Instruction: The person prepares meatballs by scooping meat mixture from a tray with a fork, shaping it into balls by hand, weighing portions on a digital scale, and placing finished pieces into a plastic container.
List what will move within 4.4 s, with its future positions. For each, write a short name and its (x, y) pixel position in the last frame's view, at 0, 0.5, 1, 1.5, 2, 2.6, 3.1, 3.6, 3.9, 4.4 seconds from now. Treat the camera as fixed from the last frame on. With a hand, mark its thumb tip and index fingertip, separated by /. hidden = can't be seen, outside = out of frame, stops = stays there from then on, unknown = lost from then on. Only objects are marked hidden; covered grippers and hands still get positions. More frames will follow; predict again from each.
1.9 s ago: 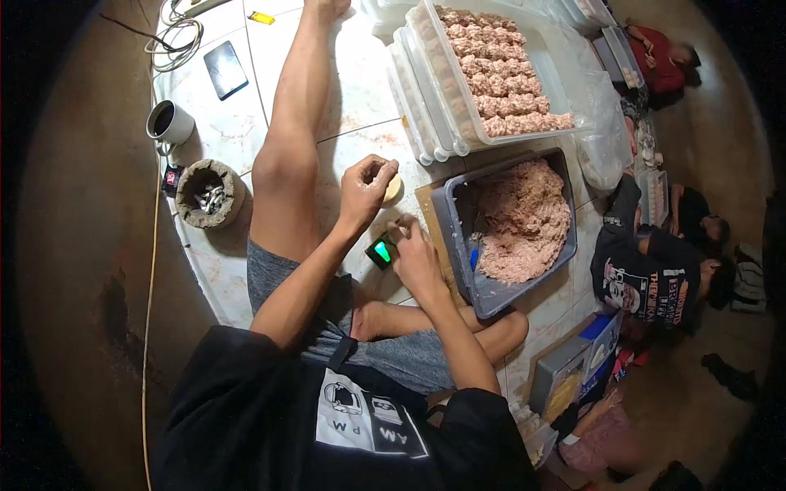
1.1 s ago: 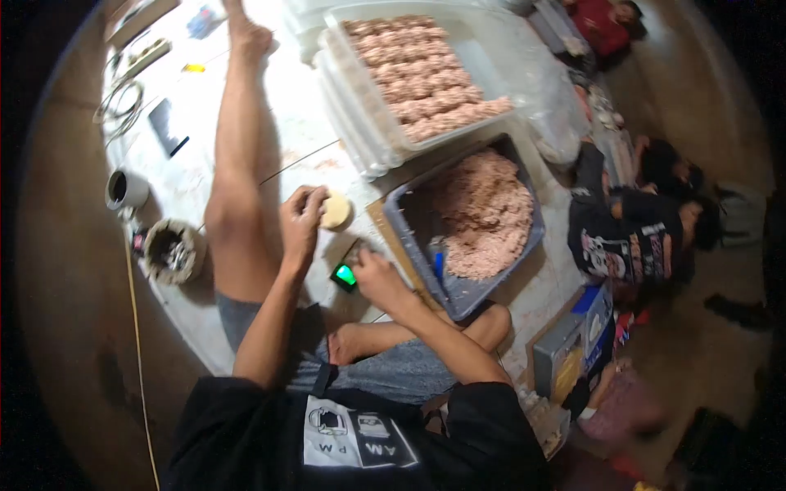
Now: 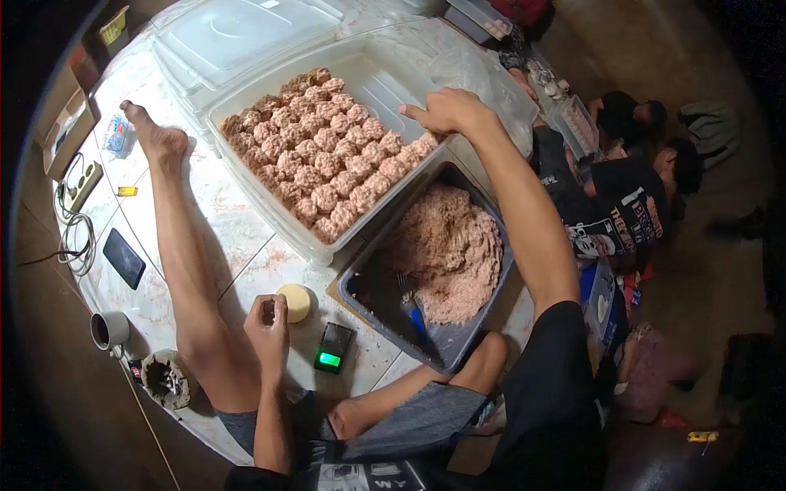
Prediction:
blue-handled metal fork: (413, 307) (413, 307) (408, 298) (437, 294) (409, 303) (414, 309) (364, 347) (407, 286) (402, 283) (337, 354)
meat dumpling in wrapper: hidden (293, 305) (294, 298) (281, 315) (302, 317) (293, 320) (321, 330) (310, 321) (292, 316) (295, 330)
left hand: (280, 296)/(280, 303) (300, 306)/(288, 297) (305, 305)/(301, 297) (262, 296)/(280, 289) (289, 302)/(300, 285) (278, 305)/(294, 287) (348, 338)/(341, 320) (284, 304)/(313, 300) (266, 301)/(302, 291) (249, 314)/(297, 304)
right hand: (400, 114)/(438, 127) (434, 138)/(446, 119) (417, 306)/(418, 307) (448, 300)/(445, 297) (422, 309)/(419, 310) (418, 315)/(420, 305) (355, 352)/(357, 352) (409, 284)/(415, 288) (404, 289)/(408, 281) (345, 364)/(345, 358)

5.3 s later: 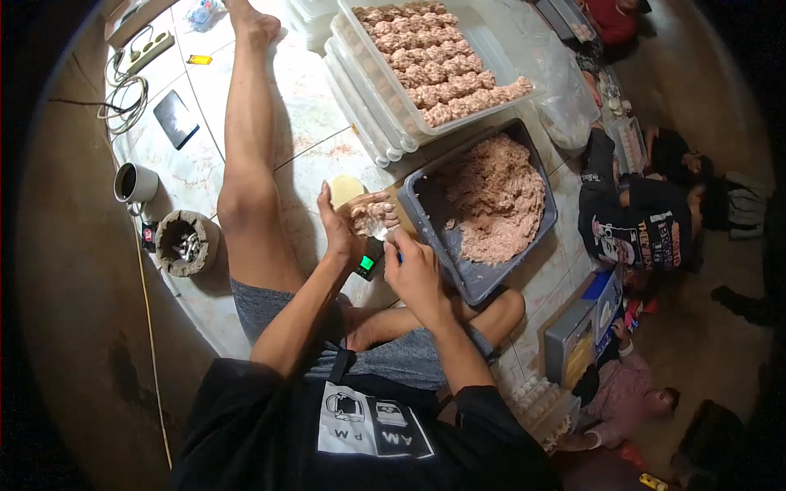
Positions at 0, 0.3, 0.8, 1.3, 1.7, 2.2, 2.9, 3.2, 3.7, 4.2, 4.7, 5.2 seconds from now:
blue-handled metal fork: (388, 239) (407, 244) (452, 247) (451, 247) (450, 248) (448, 246) (409, 259) (425, 247) (448, 250) (442, 253) (413, 259) (413, 256)
meat dumpling in wrapper: (367, 216) (367, 217) (391, 236) (379, 223) (389, 224) (376, 220) (385, 224) (390, 212) (392, 226) (370, 212) (389, 232) (398, 234)
left hand: (315, 186)/(384, 195) (333, 179)/(382, 191) (399, 222)/(398, 211) (399, 235)/(394, 228) (402, 235)/(402, 223) (404, 230)/(391, 219) (416, 239)/(392, 225) (414, 242)/(400, 209) (412, 249)/(399, 227) (409, 238)/(389, 229) (415, 242)/(393, 239) (414, 231)/(392, 234)
right hand: (393, 246)/(395, 243) (405, 245)/(412, 234) (435, 245)/(433, 243) (453, 199)/(455, 201) (454, 249)/(454, 253) (450, 245)/(451, 252) (412, 261)/(412, 261) (431, 258)/(430, 251) (448, 254)/(447, 252) (447, 266)/(449, 272) (427, 262)/(429, 266) (424, 263)/(424, 266)

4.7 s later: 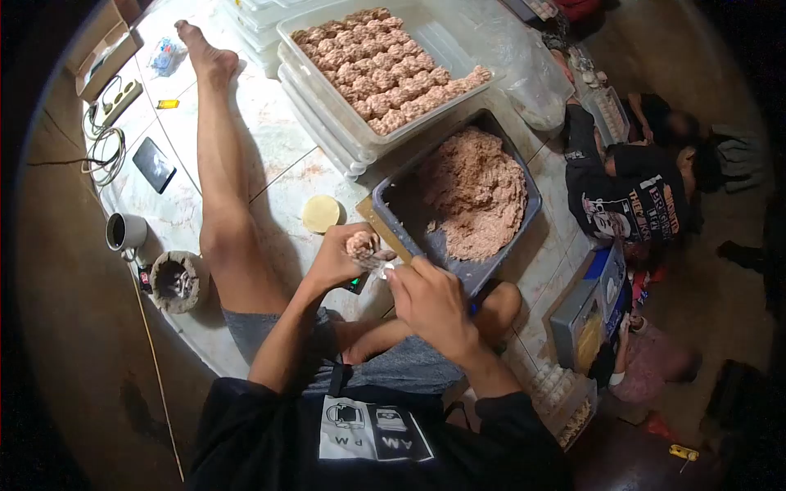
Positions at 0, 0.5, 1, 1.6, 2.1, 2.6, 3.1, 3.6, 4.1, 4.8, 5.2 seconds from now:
blue-handled metal fork: (386, 269) (387, 266) (392, 265) (439, 247) (424, 256) (399, 272) (492, 245) (474, 213) (451, 229) (446, 228) (439, 232)
meat dumpling in wrapper: (361, 245) (373, 246) (372, 249) (379, 257) (373, 254) (374, 260) (353, 240) (333, 231) (362, 249) (360, 257) (360, 257)
left hand: (388, 252)/(367, 252) (387, 240)/(366, 247) (391, 254)/(377, 247) (393, 259)/(382, 255) (397, 259)/(400, 218) (390, 266)/(385, 261) (377, 250)/(364, 243) (367, 226)/(352, 219) (374, 262)/(368, 245) (332, 224)/(333, 207) (333, 210)/(329, 204)
right hand: (400, 270)/(403, 273) (398, 271)/(400, 274) (402, 266)/(407, 275) (448, 251)/(450, 256) (430, 259)/(429, 255) (414, 273)/(416, 273) (500, 255)/(495, 251) (471, 229)/(478, 207) (458, 238)/(456, 238) (455, 226)/(454, 224) (450, 228)/(448, 228)

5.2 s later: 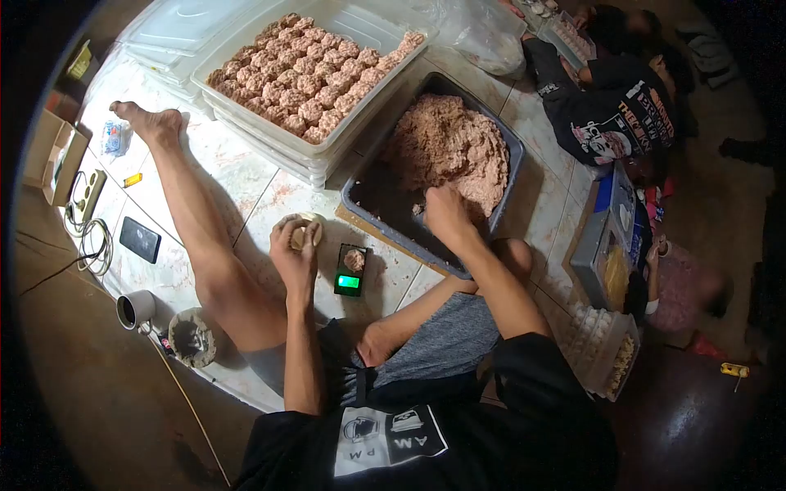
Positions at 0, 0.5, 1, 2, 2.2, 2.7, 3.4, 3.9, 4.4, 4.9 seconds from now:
blue-handled metal fork: (424, 211) (431, 213) (412, 185) (359, 248) (410, 205) (396, 198) (321, 259) (332, 248) (370, 235) (396, 214)
meat dumpling in wrapper: (302, 234) (310, 230) (310, 229) (325, 243) (296, 239) (294, 239) (304, 239) (318, 241) (330, 250) (322, 244)
left hand: (310, 226)/(304, 221) (294, 221)/(306, 207) (292, 220)/(310, 206) (282, 223)/(323, 218) (273, 230)/(296, 221) (264, 231)/(288, 220) (252, 241)/(305, 217) (259, 236)/(314, 218) (291, 224)/(336, 213) (348, 244)/(336, 234)
right hand: (433, 205)/(432, 205) (437, 221)/(438, 223) (419, 190)/(417, 184) (368, 255)/(371, 250) (416, 216)/(416, 211) (402, 200)/(404, 197) (337, 267)/(339, 264) (347, 251)/(348, 246) (358, 240)/(376, 234) (400, 224)/(402, 217)

